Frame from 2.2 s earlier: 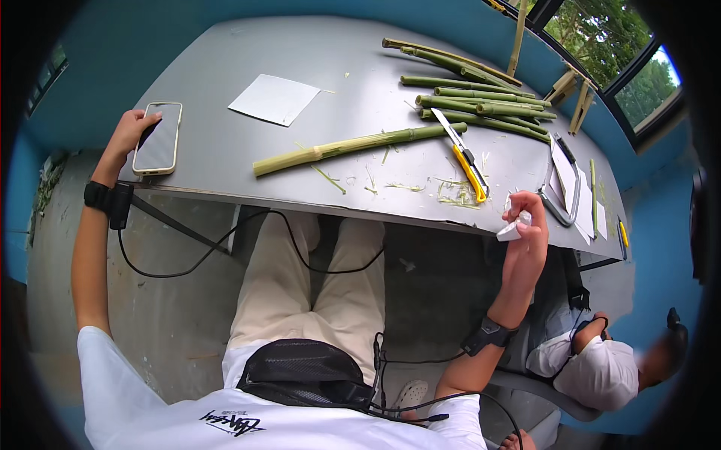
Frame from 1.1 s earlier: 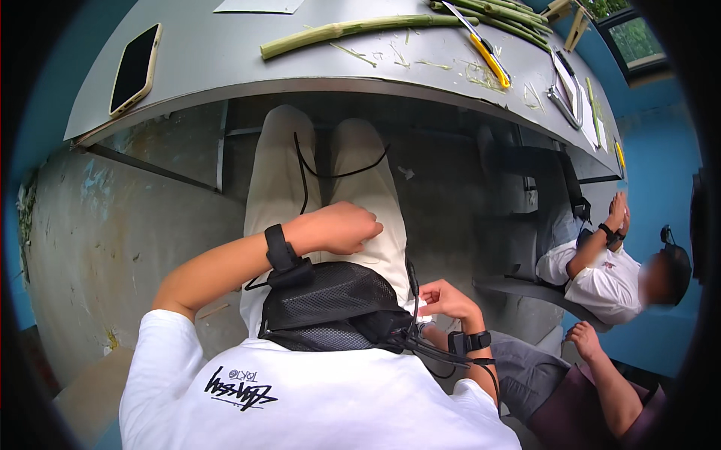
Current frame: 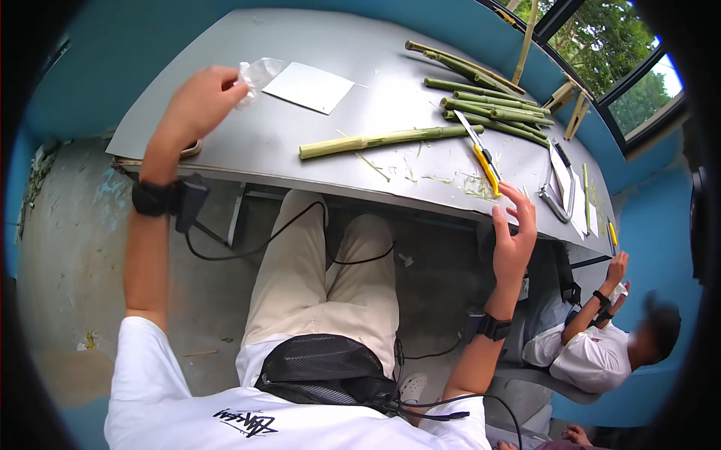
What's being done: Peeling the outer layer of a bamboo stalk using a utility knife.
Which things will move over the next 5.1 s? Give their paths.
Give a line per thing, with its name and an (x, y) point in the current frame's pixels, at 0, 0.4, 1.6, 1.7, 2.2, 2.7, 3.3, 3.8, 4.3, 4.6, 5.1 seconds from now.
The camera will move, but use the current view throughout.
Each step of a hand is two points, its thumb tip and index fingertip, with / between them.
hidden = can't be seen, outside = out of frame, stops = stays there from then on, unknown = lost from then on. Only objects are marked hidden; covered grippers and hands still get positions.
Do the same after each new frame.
crumpled white tissue: (256, 79) (239, 73) stops
partly peeled bamboo stalk: (392, 137) (392, 137) (428, 203) (428, 206) (421, 211) (405, 209) (404, 211) (407, 217) (402, 217) stops
yellow utility knife: (481, 153) (481, 159) (437, 252) (429, 258) (424, 252) (461, 231) (415, 247) (414, 259) (444, 237) (414, 254) (413, 255)
left hand: (253, 97)/(241, 104) (283, 118)/(256, 109) (394, 238)/(403, 259) (401, 239)/(405, 262) (391, 246)/(390, 267) (375, 255)/(370, 274) (374, 242)/(391, 253) (380, 253)/(391, 261) (377, 252)/(384, 261) (377, 249)/(397, 250) (378, 251)/(390, 258)
right hand: (492, 214)/(497, 194) (485, 177)/(496, 157) (434, 274)/(434, 236) (428, 280)/(424, 243) (427, 277)/(417, 243) (461, 252)/(458, 220) (420, 274)/(407, 237) (420, 282)/(406, 247) (450, 259)/(441, 224) (420, 281)/(405, 244) (419, 280)/(406, 243)

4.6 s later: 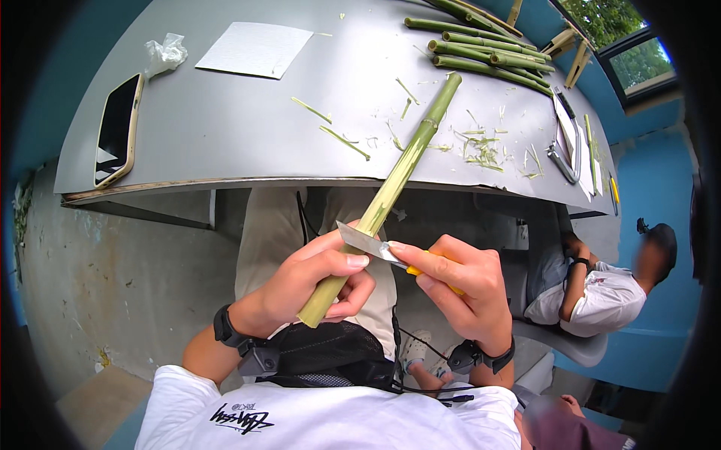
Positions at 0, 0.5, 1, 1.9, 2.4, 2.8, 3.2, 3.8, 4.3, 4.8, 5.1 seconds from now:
partly peeled bamboo stalk: (388, 196) (386, 196) (383, 199) (411, 156) (430, 199) (423, 190) (414, 177) (406, 193) (415, 199) (397, 192) (403, 206)
yellow utility knife: (407, 261) (405, 261) (429, 242) (376, 249) (384, 277) (385, 270) (403, 250) (368, 275) (401, 255) (378, 279) (374, 286)
left hand: (358, 254)/(384, 247) (359, 258)/(376, 258) (359, 266)/(370, 263) (350, 246)/(350, 233) (362, 272)/(357, 253) (362, 260)/(336, 260) (354, 248)/(308, 253) (355, 275)/(332, 263) (358, 264)/(320, 266) (352, 281)/(335, 270) (360, 300)/(361, 288)
right hand: (417, 280)/(394, 244) (415, 278)/(395, 241) (435, 258)/(422, 220) (381, 277)/(369, 246) (389, 297)/(378, 277) (390, 289)/(376, 272) (404, 270)/(400, 247) (376, 292)/(360, 275) (407, 274)/(399, 255) (385, 295)/(372, 277) (384, 302)/(369, 288)

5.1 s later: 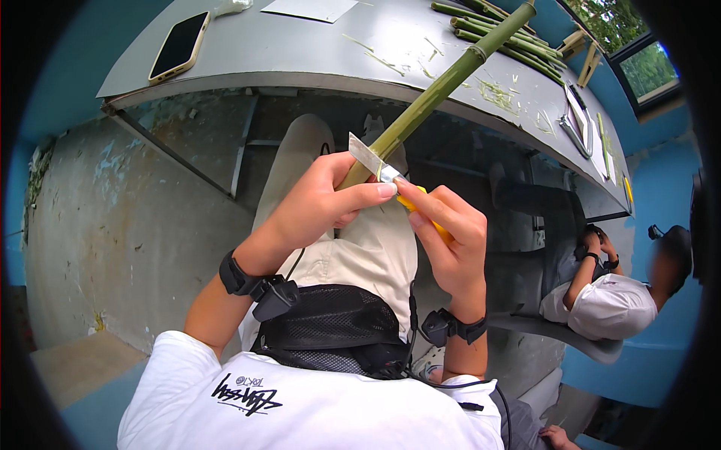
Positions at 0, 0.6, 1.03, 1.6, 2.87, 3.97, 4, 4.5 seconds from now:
partly peeled bamboo stalk: (431, 97) (431, 97) (441, 99) (451, 102) (426, 89) (403, 61) (397, 60) (383, 57)
yellow utility knife: (403, 188) (407, 194) (409, 195) (411, 195) (394, 174) (389, 160) (384, 159) (383, 155)
left hand: (391, 185)/(390, 190) (397, 190)/(395, 191) (395, 193)/(381, 201) (392, 190)/(349, 201) (378, 170)/(364, 165) (326, 142)/(330, 143) (327, 139)/(331, 141) (332, 130)/(326, 135)
right hand: (411, 214)/(399, 180) (416, 220)/(402, 185) (412, 221)/(398, 188) (411, 219)/(400, 186) (396, 198)/(382, 165) (386, 187)/(383, 158) (387, 188)/(384, 160) (378, 183)/(372, 159)

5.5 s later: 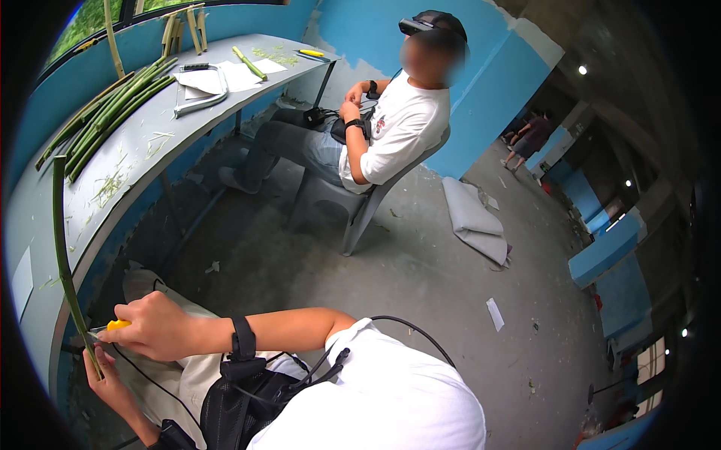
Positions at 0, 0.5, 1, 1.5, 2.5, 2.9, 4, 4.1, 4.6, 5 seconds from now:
partly peeled bamboo stalk: (65, 273) (66, 277) (88, 262) (92, 289) (89, 296) (93, 285) (91, 267) (91, 266) (92, 275) (94, 283)
yellow utility knife: (109, 328) (110, 328) (119, 324) (118, 326) (114, 323) (118, 280) (130, 320) (131, 319) (126, 270) (132, 309)
left hand: (96, 347)/(99, 343) (97, 345)/(99, 343) (116, 331)/(114, 351) (116, 332)/(117, 372) (110, 343)/(111, 354) (114, 356)/(112, 356) (119, 344)/(120, 330) (119, 345)/(120, 331) (127, 357)/(122, 338) (124, 352)/(118, 330)
right hand: (128, 345)/(110, 337) (126, 342)/(108, 337) (138, 335)/(114, 332) (139, 332)/(109, 331) (132, 326)/(104, 328) (138, 285)/(109, 283) (152, 319)/(121, 320) (152, 318)/(121, 319) (147, 280)/(119, 266) (152, 316)/(122, 309)

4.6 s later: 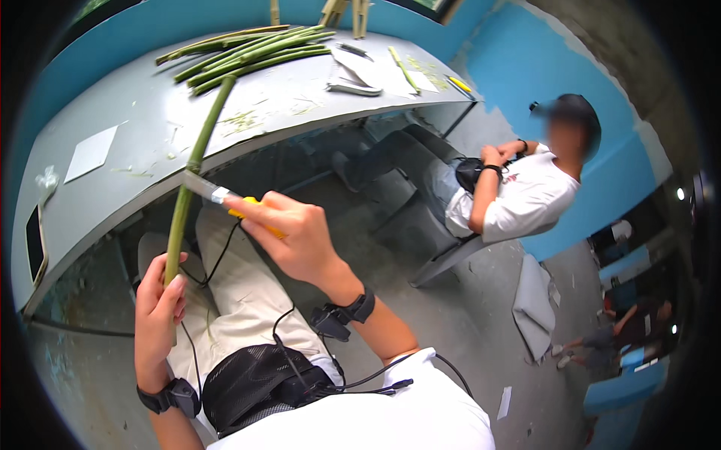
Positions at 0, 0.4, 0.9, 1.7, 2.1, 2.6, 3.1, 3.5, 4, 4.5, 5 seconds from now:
partly peeled bamboo stalk: (188, 186) (185, 193) (194, 188) (205, 207) (193, 199) (200, 204) (203, 209) (197, 196) (200, 206) (182, 217) (174, 209)
yellow utility knife: (233, 202) (218, 240) (219, 245) (249, 204) (234, 235) (225, 249) (249, 204) (218, 249) (219, 253) (221, 210) (196, 266)
left hand: (181, 277)/(185, 257) (180, 271)/(185, 247) (191, 271)/(193, 249) (194, 289)/(200, 275) (187, 281)/(197, 270) (191, 289)/(198, 279) (196, 292)/(204, 279) (192, 284)/(195, 270) (196, 299)/(192, 280) (183, 300)/(176, 281) (186, 291)/(170, 272)
right hand: (249, 222)/(229, 195) (235, 257)/(209, 235) (242, 265)/(211, 241) (266, 221)/(242, 197) (252, 252)/(223, 234) (249, 262)/(216, 246) (263, 222)/(240, 200) (241, 262)/(208, 248) (244, 270)/(211, 258) (240, 228)/(213, 209) (218, 275)/(184, 265)

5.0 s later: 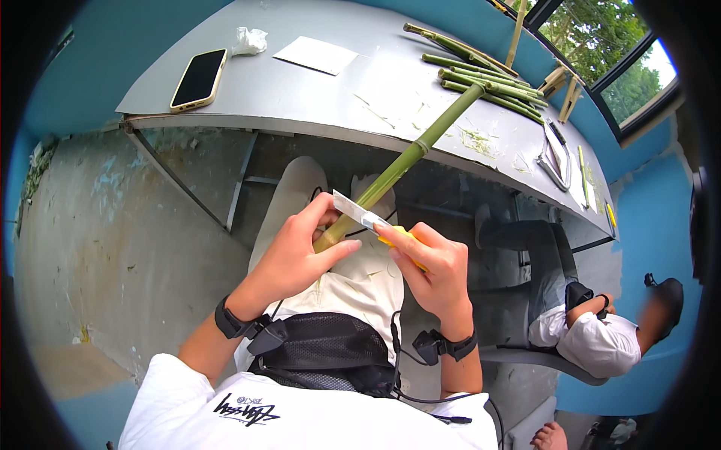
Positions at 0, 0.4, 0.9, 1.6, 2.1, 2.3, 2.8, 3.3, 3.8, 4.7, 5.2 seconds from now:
partly peeled bamboo stalk: (397, 170) (395, 150) (395, 139) (392, 135) (404, 139) (406, 143) (415, 154) (417, 160) (420, 162) (404, 173) (414, 170)
yellow utility knife: (384, 229) (373, 227) (377, 226) (369, 233) (370, 235) (371, 235) (372, 235) (373, 240) (376, 234) (454, 197) (410, 221)
left hand: (353, 241)/(349, 215) (348, 225)/(352, 213) (347, 225)/(359, 196) (353, 233)/(364, 195) (359, 239)/(366, 203) (357, 238)/(363, 209) (357, 242)/(355, 220) (361, 241)/(350, 225) (366, 234)/(343, 229) (338, 231)/(330, 234) (352, 241)/(364, 228)
right hand: (393, 249)/(378, 222) (384, 251)/(368, 223) (390, 250)/(375, 220) (380, 255)/(361, 228) (380, 257)/(362, 232) (380, 257)/(362, 232) (379, 259)/(363, 234) (381, 260)/(364, 237) (382, 257)/(368, 230) (450, 217)/(454, 187) (418, 246)/(409, 217)

